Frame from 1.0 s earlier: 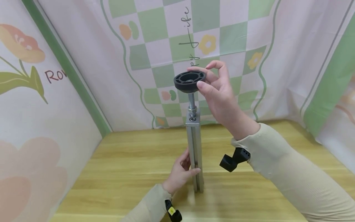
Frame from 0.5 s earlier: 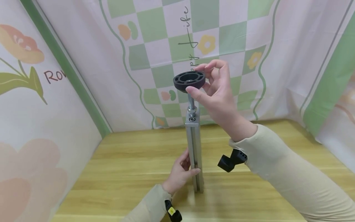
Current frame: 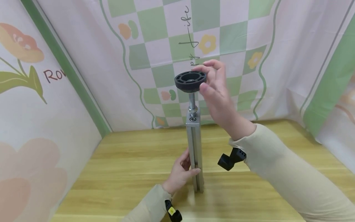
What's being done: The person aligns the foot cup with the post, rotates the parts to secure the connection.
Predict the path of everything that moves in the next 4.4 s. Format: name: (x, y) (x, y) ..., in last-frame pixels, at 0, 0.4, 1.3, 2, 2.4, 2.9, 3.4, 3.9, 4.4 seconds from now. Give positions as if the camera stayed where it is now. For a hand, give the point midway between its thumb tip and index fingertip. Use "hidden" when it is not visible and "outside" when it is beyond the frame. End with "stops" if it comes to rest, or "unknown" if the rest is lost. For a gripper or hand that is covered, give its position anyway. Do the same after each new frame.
right hand: (208, 74) (203, 68) (203, 71) (207, 73) (207, 78) (206, 80) (205, 66) (196, 71) (199, 71)

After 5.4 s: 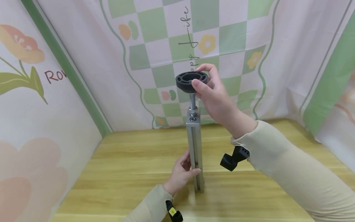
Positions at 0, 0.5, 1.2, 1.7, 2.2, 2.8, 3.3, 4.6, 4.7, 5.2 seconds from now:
right hand: (203, 75) (200, 79) (208, 66) (200, 72) (203, 74) (203, 74) (203, 76) (196, 83) (197, 81) (200, 70)

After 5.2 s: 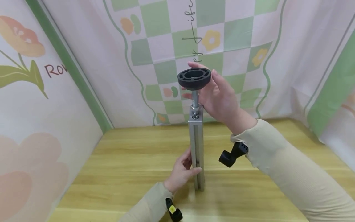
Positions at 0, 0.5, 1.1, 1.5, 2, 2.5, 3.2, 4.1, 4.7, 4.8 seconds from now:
right hand: (205, 67) (206, 70) (210, 72) (211, 72) (211, 73) (212, 76) (211, 78) (212, 71) (206, 69) (206, 70)

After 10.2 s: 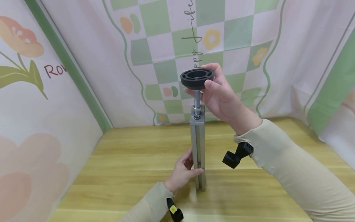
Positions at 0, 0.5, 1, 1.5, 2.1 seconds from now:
right hand: (212, 74) (209, 79) (207, 79) (202, 81) (210, 65)

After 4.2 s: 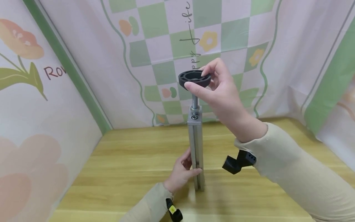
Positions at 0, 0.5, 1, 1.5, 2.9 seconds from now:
right hand: (204, 81) (206, 64) (198, 68) (198, 73) (197, 71)

